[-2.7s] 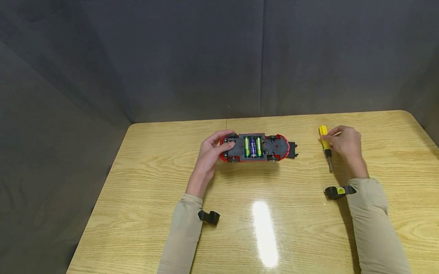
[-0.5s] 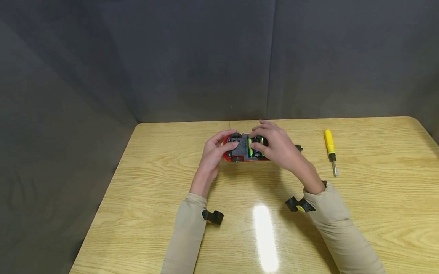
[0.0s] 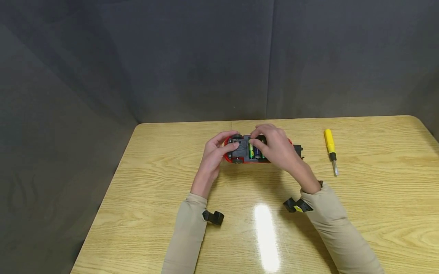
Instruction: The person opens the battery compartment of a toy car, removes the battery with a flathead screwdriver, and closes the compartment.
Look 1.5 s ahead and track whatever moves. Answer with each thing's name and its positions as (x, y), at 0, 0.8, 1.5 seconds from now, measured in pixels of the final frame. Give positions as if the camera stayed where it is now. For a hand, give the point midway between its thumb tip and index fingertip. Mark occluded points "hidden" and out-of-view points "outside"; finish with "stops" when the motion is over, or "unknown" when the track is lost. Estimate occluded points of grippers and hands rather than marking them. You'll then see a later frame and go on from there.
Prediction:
green battery: (251, 149) (250, 147) (256, 135)
right hand: (249, 140) (250, 141) (256, 129)

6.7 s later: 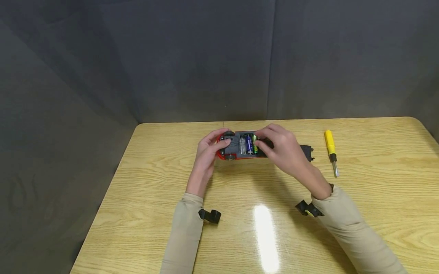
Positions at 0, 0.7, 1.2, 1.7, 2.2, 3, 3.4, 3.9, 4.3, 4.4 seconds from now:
blue battery: (249, 145) (249, 145) (249, 145) (250, 145) hidden hidden (255, 148) (261, 140) (268, 130) (271, 130)
right hand: (253, 140) (249, 147) (249, 147) (249, 148) (248, 151) (253, 142) (252, 143) (258, 133) (267, 124) (269, 123)

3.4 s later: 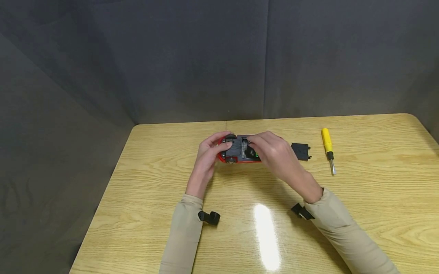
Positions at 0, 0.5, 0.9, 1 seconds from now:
blue battery: (252, 148) (257, 139) (265, 130) (267, 129)
right hand: (248, 143) (254, 133) (263, 123) (265, 122)

